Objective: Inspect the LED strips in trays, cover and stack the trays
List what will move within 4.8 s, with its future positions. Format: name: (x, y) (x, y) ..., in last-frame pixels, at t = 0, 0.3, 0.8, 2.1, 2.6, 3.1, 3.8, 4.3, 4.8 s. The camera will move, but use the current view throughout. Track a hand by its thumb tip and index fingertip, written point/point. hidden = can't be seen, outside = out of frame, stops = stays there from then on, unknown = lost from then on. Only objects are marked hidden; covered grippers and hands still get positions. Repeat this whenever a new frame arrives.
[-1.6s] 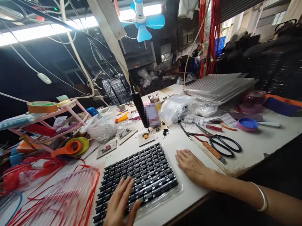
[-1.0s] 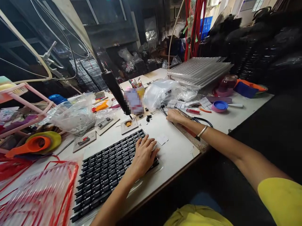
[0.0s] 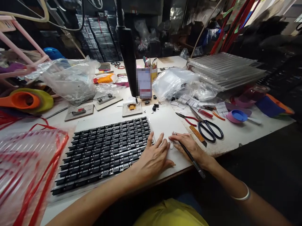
black pen: (188, 154) (196, 159) (192, 141) (195, 148) (196, 147) (195, 147) (196, 145) (197, 145) (200, 141)
right hand: (176, 145)/(171, 139) (180, 146)/(174, 140) (176, 143)/(177, 143) (175, 145)/(180, 151) (175, 145)/(180, 150) (175, 146)/(180, 151) (176, 144)/(181, 149) (177, 143)/(182, 149) (178, 142)/(183, 146)

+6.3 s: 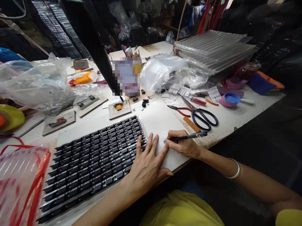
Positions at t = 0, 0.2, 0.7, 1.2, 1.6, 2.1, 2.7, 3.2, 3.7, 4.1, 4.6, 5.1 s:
black pen: (185, 137) (186, 137) (185, 138) (185, 136) (185, 129) (185, 135) (184, 138) (184, 137) (187, 132) stops
right hand: (166, 141)/(170, 145) (166, 141)/(170, 145) (166, 141)/(169, 145) (165, 141)/(168, 145) (166, 136)/(170, 139) (166, 139)/(169, 143) (164, 141)/(168, 145) (165, 141)/(169, 145) (167, 135)/(170, 139) (168, 135)/(172, 139) (169, 135)/(172, 139) (167, 136)/(171, 141)

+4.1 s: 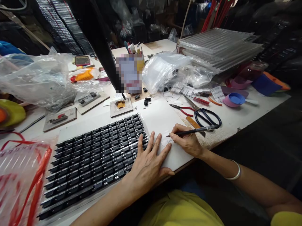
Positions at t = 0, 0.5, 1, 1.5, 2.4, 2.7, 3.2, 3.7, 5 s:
black pen: (191, 132) (192, 131) (191, 132) (189, 134) (187, 137) (187, 137) (189, 135) (189, 139) (191, 139)
right hand: (171, 134)/(175, 138) (171, 134)/(175, 138) (170, 135)/(174, 140) (169, 137)/(173, 142) (167, 139)/(172, 144) (167, 140)/(172, 144) (169, 139)/(173, 143) stops

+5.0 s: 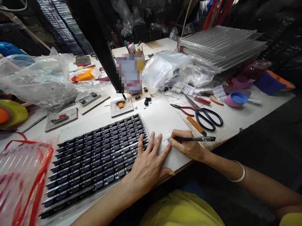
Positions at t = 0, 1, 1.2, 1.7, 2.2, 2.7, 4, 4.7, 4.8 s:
right hand: (171, 139)/(175, 144) (171, 139)/(176, 145) (172, 138)/(177, 143) (172, 138)/(177, 142) (172, 138)/(178, 143) (173, 137)/(177, 142) stops

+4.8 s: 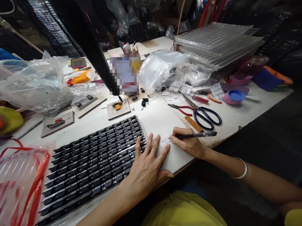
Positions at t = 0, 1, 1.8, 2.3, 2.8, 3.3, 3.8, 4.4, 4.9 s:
black pen: (193, 136) (192, 134) (186, 135) (186, 136) (186, 137) (186, 136) (186, 136) (187, 136) (187, 129)
right hand: (172, 137)/(177, 142) (172, 138)/(178, 142) (166, 138)/(171, 142) (166, 138)/(171, 143) (167, 138)/(172, 142) (167, 138)/(172, 142) (167, 138)/(172, 142) (167, 138)/(173, 142) (169, 134)/(170, 135)

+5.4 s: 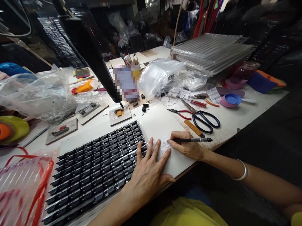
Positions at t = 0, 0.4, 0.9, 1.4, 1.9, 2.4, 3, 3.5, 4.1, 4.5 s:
black pen: (190, 140) (190, 141) (190, 141) (190, 139) (193, 140) (168, 118) (169, 123) stops
small white paper slip: (165, 144) (165, 144) (165, 144) (165, 144) (165, 144) (165, 144) (172, 143) (187, 146) (194, 143) (193, 143)
large black-handled scissors: (198, 115) (198, 115) (198, 115) (198, 115) (198, 115) (198, 115) (197, 116) (240, 143) (252, 173) (239, 167)
left hand: (173, 177)/(171, 149) (173, 177)/(170, 149) (173, 177)/(171, 149) (174, 178)/(171, 149) (173, 176)/(171, 150) (173, 175)/(171, 150) (181, 182)/(178, 152) (196, 186)/(190, 154) (204, 175)/(198, 147) (201, 173)/(198, 147)
right hand: (170, 141)/(174, 145) (170, 142)/(175, 146) (170, 142)/(175, 146) (170, 141)/(176, 145) (172, 139)/(176, 143) (168, 127)/(175, 131) (202, 121)/(199, 113) (237, 149)/(227, 133) (272, 182)/(236, 165) (251, 177)/(223, 165)

